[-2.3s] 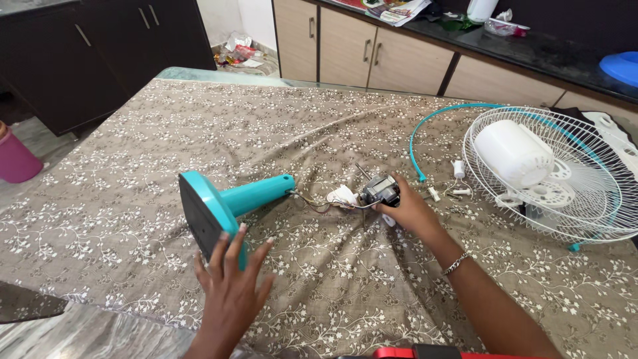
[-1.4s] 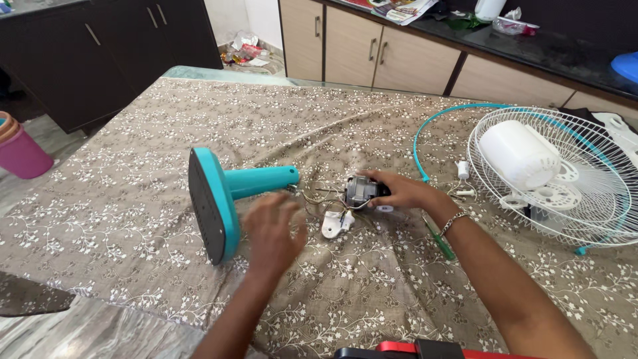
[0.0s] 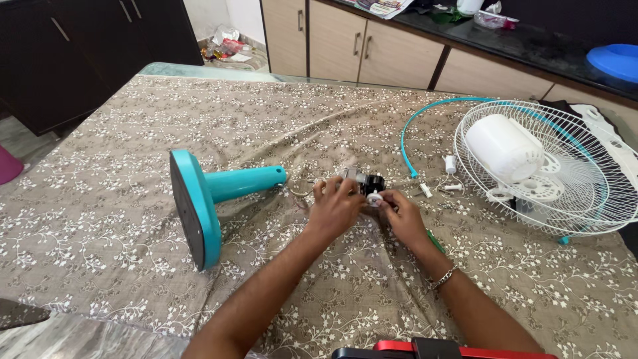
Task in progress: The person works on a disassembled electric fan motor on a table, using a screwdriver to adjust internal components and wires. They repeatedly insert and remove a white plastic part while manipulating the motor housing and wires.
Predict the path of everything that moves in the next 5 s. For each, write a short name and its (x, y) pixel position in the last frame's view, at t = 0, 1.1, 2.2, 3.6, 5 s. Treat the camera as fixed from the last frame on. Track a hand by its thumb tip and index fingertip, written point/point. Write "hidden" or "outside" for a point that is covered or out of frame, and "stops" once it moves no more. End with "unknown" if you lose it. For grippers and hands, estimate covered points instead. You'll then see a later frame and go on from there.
left hand: (359, 210)/(360, 207) (368, 200)/(380, 163) (366, 199)/(378, 163) (367, 198)/(380, 161) (364, 205)/(377, 172)
right hand: (382, 204)/(381, 196) (386, 189)/(382, 186) (384, 193)/(383, 180) (385, 188)/(386, 181) (382, 190)/(378, 183)

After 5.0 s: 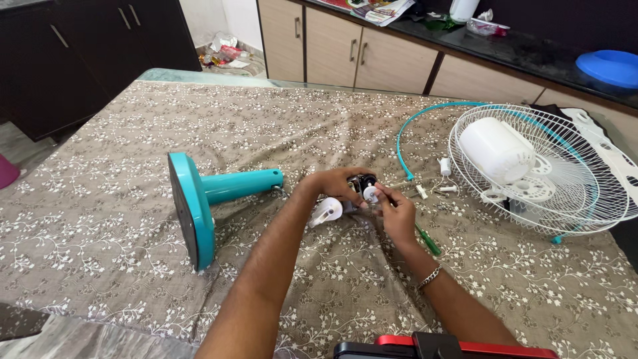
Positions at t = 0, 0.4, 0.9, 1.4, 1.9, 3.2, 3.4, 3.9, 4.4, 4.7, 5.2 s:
small metal screw: hidden hidden hidden hidden hidden hidden hidden (417, 205) (393, 188) (374, 188) (368, 192)
right hand: (378, 193)/(374, 186) (375, 205)/(371, 179) (372, 201)/(373, 180) (372, 201)/(371, 178) (424, 189)/(425, 191) (434, 205)/(437, 205) (434, 201)/(437, 204) (423, 208)/(422, 212) (400, 193)/(396, 188) (381, 196)/(378, 186) (373, 198)/(373, 191)

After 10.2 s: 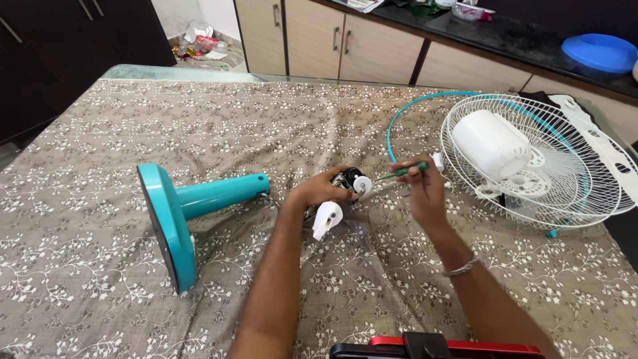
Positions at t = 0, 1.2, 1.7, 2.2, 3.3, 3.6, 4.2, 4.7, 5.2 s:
green-handled screwdriver: (404, 172) (385, 192) (388, 191) (387, 192) (383, 193) (381, 194) (372, 194) (378, 193) (389, 187)
right hand: (413, 168)/(405, 166) (377, 195)/(383, 187) (381, 195)/(385, 187) (379, 196)/(381, 187) (368, 198)/(370, 192) (376, 195)/(374, 191) (372, 199)/(372, 187) (370, 201)/(374, 187) (386, 192)/(393, 182)

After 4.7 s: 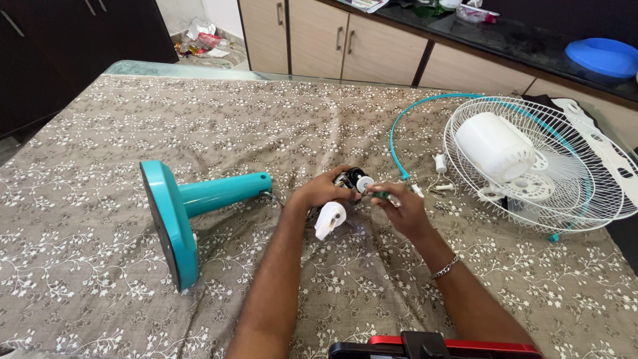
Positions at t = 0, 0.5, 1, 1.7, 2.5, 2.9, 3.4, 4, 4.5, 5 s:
right hand: (375, 202)/(379, 188) (390, 193)/(399, 183) (384, 194)/(395, 185) (377, 196)/(381, 186) (378, 200)/(388, 190) (381, 201)/(389, 187) stops

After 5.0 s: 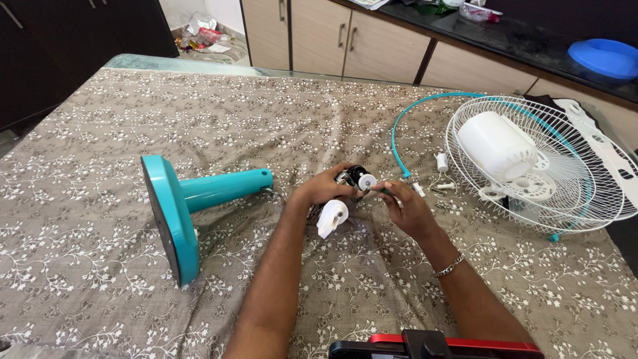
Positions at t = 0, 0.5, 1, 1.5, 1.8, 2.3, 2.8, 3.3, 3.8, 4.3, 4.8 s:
fan motor assembly: (357, 178) (356, 178) (358, 180) (360, 180) (361, 180) (363, 186) (367, 198) (364, 202) (350, 195) (348, 198) (347, 201)
green-handled screwdriver: (387, 191) (385, 192) (386, 195) (392, 199) (394, 206) (403, 181) (422, 212) (428, 219) stops
left hand: (356, 197)/(352, 167) (356, 196)/(351, 167) (357, 198)/(356, 169) (359, 198)/(359, 171) (360, 197)/(358, 169) (362, 206)/(363, 175) (356, 222)/(369, 180) (343, 210)/(386, 197) (367, 227)/(343, 212) (358, 236)/(346, 214) (351, 245)/(337, 219)
right hand: (383, 196)/(387, 182) (381, 196)/(384, 186) (379, 202)/(387, 198) (378, 200)/(393, 190) (377, 203)/(394, 200) (393, 183)/(399, 180) (423, 224)/(426, 215) (421, 225)/(429, 214) (385, 217)/(386, 204) (372, 201)/(365, 201) (367, 206)/(369, 212)

